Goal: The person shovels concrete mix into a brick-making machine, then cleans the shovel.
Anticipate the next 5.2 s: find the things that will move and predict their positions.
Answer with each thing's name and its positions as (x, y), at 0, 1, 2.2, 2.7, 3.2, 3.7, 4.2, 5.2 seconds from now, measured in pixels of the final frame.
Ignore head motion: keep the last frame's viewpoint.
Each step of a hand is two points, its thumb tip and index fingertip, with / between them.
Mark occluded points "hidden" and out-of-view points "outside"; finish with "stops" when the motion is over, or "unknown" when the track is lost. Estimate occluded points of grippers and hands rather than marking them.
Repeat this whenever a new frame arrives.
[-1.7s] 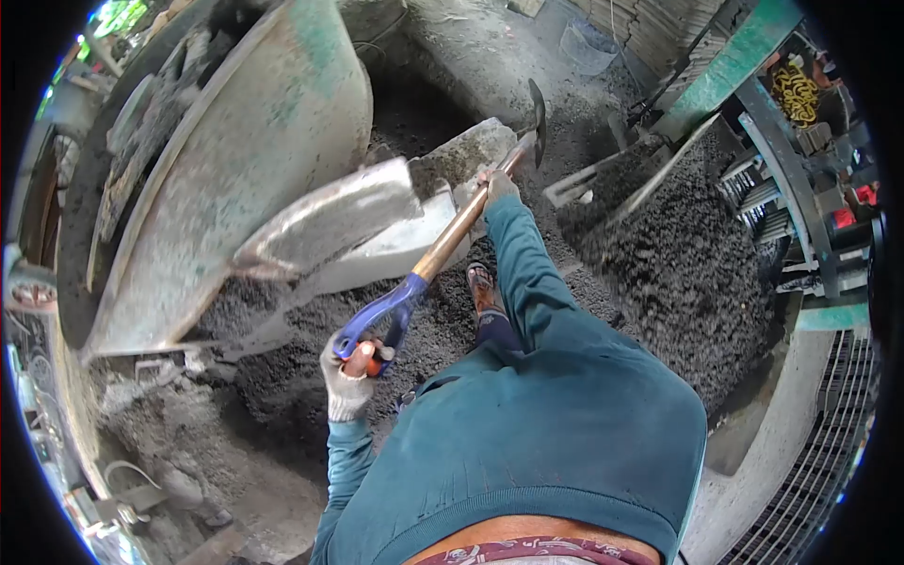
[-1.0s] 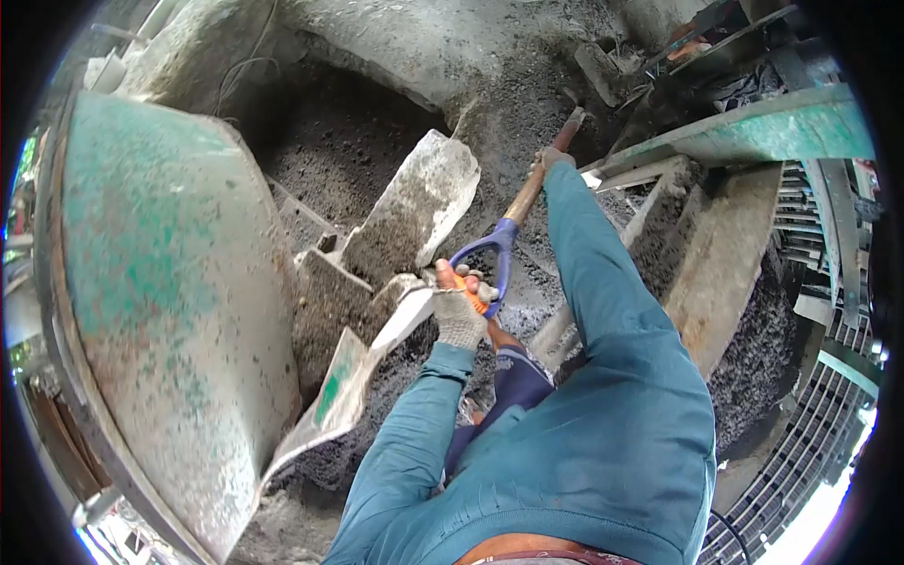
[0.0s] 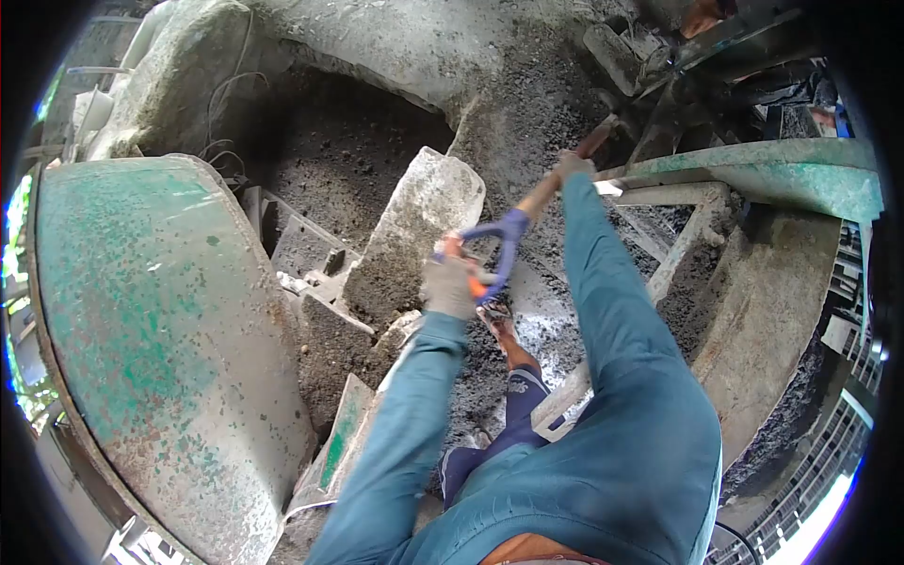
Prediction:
shovel with wooden shaft and blue-orange handle: (544, 192) (515, 158) (523, 252) (472, 384) (520, 287) (489, 463) (538, 424) (532, 556)
left hand: (448, 231)/(463, 253) (390, 176)/(399, 199) (453, 324)/(471, 338) (390, 483)/(404, 491) (466, 411)/(483, 417) (442, 523)/(454, 529) (483, 480)/(491, 487) (490, 552)/(509, 541)
right hand: (560, 147)/(564, 155) (542, 127)/(553, 138) (529, 213)/(534, 211) (468, 350)/(475, 348) (509, 277)/(520, 271) (483, 453)/(497, 445) (540, 394)/(544, 381) outside/(515, 562)

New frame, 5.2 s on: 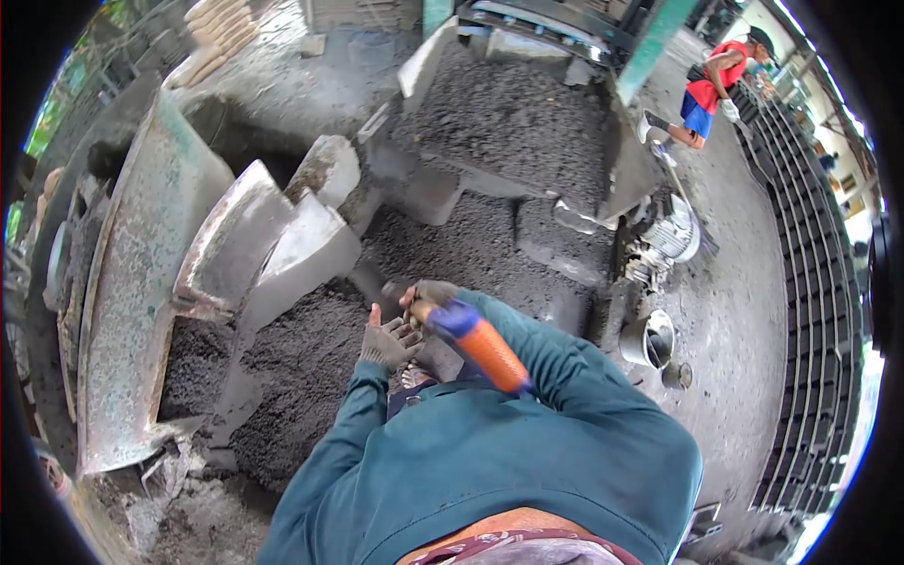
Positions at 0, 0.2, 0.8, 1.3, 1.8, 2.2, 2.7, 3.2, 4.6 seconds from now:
shovel with wooden shaft and blue-orange handle: (431, 314) (473, 332) (556, 382) (581, 387) (559, 220) (596, 206) (558, 367) (589, 179) (576, 120)
left hand: (370, 304)/(400, 316) (404, 315)/(413, 321) (575, 358)/(570, 360) (623, 364)/(618, 368) (567, 172)/(561, 173) (580, 130)/(573, 135) (593, 333)/(588, 332) (588, 123)/(584, 126) (532, 82)/(536, 94)
right hand: (404, 294)/(402, 301) (614, 315)/(585, 311) (617, 461)/(615, 457) (603, 518)/(599, 517) (592, 416)/(592, 417) (635, 396)/(638, 389) (544, 546)/(549, 543) (614, 338)/(610, 341) (722, 219)/(726, 214)

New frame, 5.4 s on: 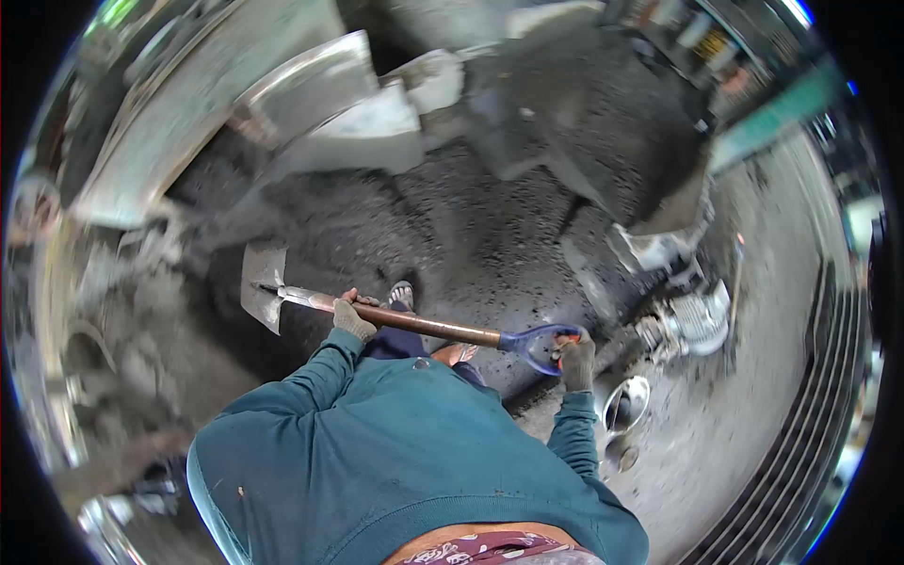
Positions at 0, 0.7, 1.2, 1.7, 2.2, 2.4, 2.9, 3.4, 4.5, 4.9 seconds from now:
shovel with wooden shaft and blue-orange handle: (395, 319) (262, 352) (190, 191) (210, 240) (252, 323) (205, 287) (243, 332) (226, 410) (289, 392) (301, 370)
left hand: (355, 290)/(356, 298) (275, 309)/(291, 306) (213, 163)/(221, 155) (234, 203)/(243, 203) (278, 300)/(282, 302) (221, 254)/(227, 260) (284, 317)/(287, 319) (211, 509)/(222, 496) (319, 487)/(325, 473) (294, 486)/(306, 479)
right hand: (559, 338)/(561, 333) (271, 375)/(250, 373) (163, 193)/(157, 173) (207, 257)/(194, 236) (291, 360)/(289, 354) (214, 310)/(206, 294) (257, 371)/(252, 365) (232, 325)/(237, 328) (279, 376)/(280, 375) (288, 348)/(290, 348)

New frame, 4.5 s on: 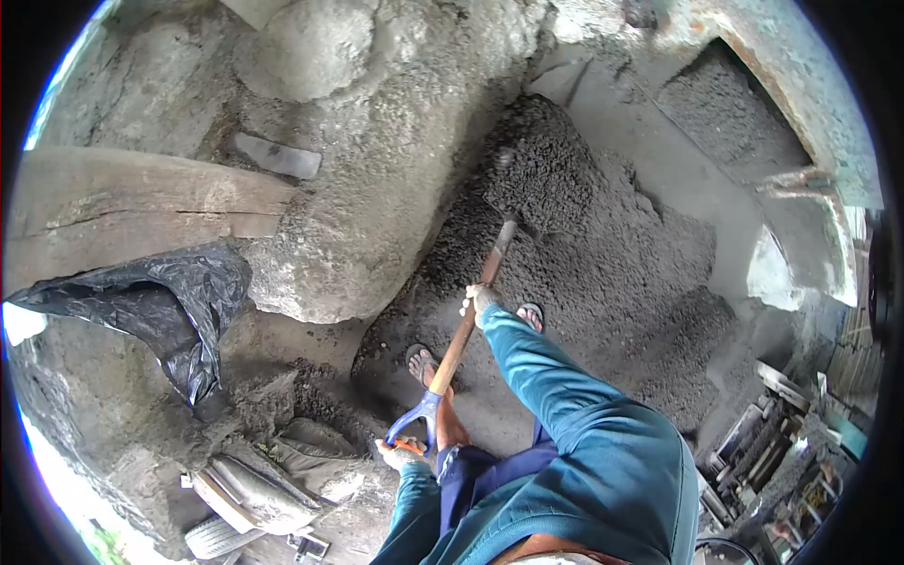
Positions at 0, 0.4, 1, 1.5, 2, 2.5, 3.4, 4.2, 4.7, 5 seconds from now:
shovel with wooden shaft and blue-orange handle: (466, 325) (540, 374) (788, 521) (490, 385) (450, 322) (487, 376) outside (384, 433) (429, 384) (478, 419)
left hand: (372, 440)/(399, 440) (355, 426)/(382, 442) outside/(730, 556) (333, 435)/(350, 448) (349, 417)/(368, 424) (338, 440)/(358, 456) outside (310, 531)/(330, 527) (352, 463)/(370, 467) (343, 465)/(358, 476)
right hand: (468, 284)/(471, 286) (562, 344)/(563, 345) (815, 484)/(814, 471) (516, 361)/(517, 364) (448, 296)/(450, 296) (498, 349)/(502, 347) (785, 538)/(787, 527) (378, 420)/(377, 429) (430, 355)/(434, 355) (483, 398)/(485, 399)

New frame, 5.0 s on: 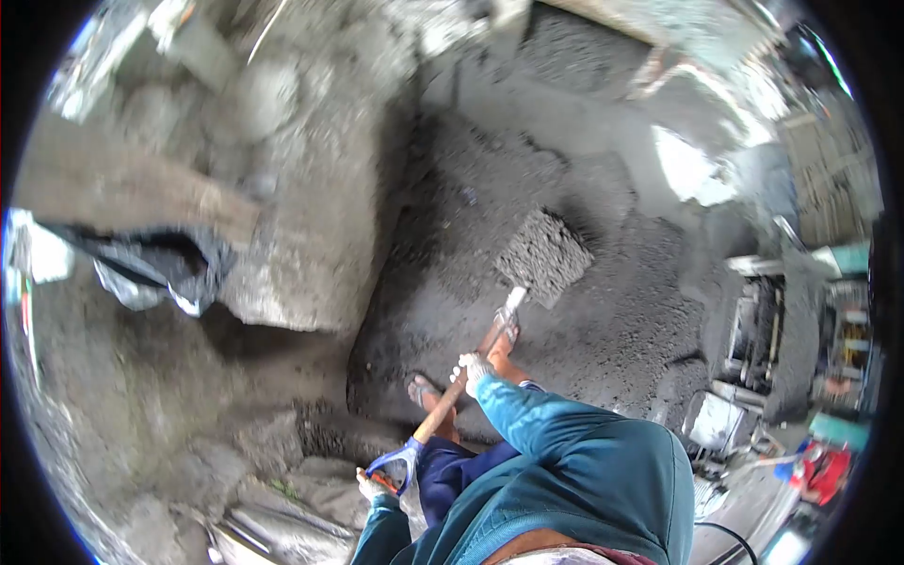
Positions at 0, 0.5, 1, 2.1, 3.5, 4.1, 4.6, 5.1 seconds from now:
shovel with wooden shaft and blue-orange handle: (466, 376) (790, 256) (796, 355) outside outside outside outside outside
flat metal scraper: hidden hidden hidden hidden (213, 560) (281, 553) outside outside
left hand: (355, 466)/(374, 474) (724, 174)/(719, 217) (709, 383)/(718, 368) outside outside outside outside outside
right hand: (463, 353)/(466, 355) (797, 244)/(797, 244) (804, 341)/(798, 343) (428, 542)/(420, 532) (213, 556)/(205, 550) (273, 545)/(274, 542) outside outside

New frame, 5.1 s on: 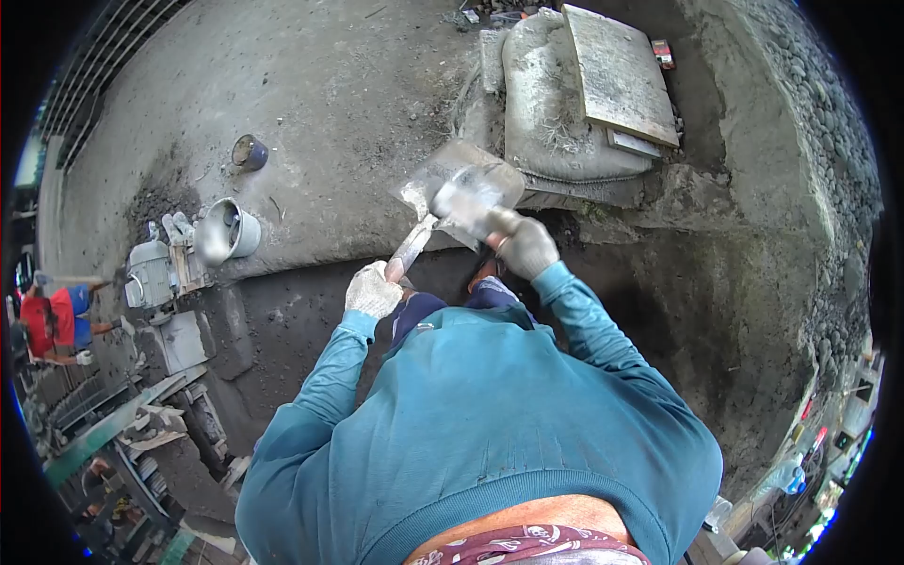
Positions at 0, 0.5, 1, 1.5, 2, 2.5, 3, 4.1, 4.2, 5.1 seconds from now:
shovel with wooden shaft and blue-orange handle: (401, 261) (393, 281) (376, 276) (369, 242) (369, 245) (377, 257) (371, 262) (408, 250) (406, 248) (378, 233)
flat metal scraper: (473, 213) (483, 191) (505, 155) (521, 167) (531, 171) (521, 167) (452, 161) (476, 141) (471, 148) (485, 157)
left hand: (399, 282)/(388, 274) (400, 288)/(392, 278) (391, 280)/(385, 264) (367, 256)/(365, 236) (371, 257)/(368, 243) (397, 266)/(390, 258) (381, 286)/(378, 273) (410, 279)/(412, 266) (409, 279)/(410, 266) (385, 259)/(387, 246)
right hand: (502, 215)/(500, 203) (504, 210)/(507, 198) (519, 179)/(518, 166) (558, 174)/(547, 157) (558, 190)/(546, 178) (543, 189)/(543, 180) (486, 152)/(483, 149) (524, 143)/(517, 138) (518, 151)/(510, 146) (506, 184)/(507, 181)

